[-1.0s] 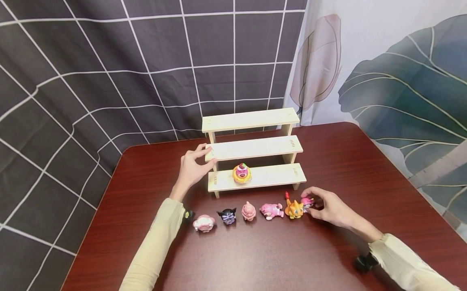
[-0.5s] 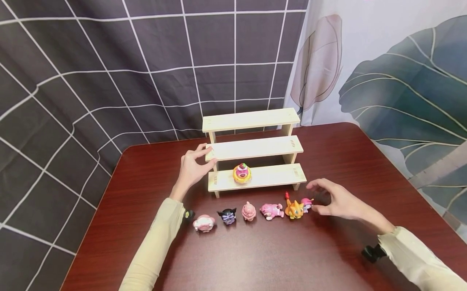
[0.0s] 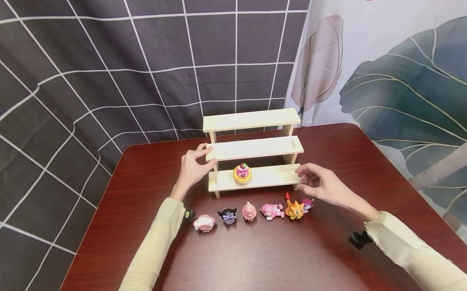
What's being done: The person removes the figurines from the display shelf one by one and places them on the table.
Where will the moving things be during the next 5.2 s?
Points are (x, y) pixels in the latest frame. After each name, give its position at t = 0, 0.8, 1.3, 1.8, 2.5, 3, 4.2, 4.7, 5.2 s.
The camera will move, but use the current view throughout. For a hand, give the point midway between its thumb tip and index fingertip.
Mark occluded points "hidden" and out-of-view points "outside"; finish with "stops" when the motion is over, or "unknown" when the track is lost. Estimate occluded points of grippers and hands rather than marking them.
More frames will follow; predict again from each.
pink bear figurine on yellow tart base: (242, 174) (242, 174) (242, 174) (243, 174) (243, 174) (246, 173) (273, 174) (287, 176) (302, 179)
right hand: (301, 182) (267, 174) (253, 171) (247, 171) (244, 172) (246, 172) (275, 174) (289, 177) (304, 179)

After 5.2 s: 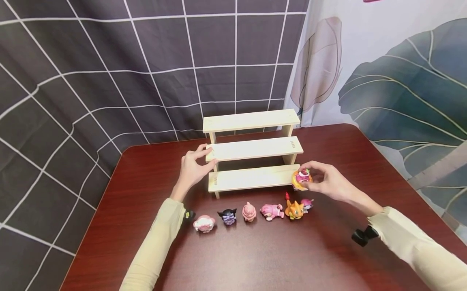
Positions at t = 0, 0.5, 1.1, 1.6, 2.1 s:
pink bear figurine on yellow tart base: (301, 179) (314, 183) (322, 189) (324, 195) (323, 200)
right hand: (304, 179) (317, 184) (325, 190) (328, 196) (327, 201)

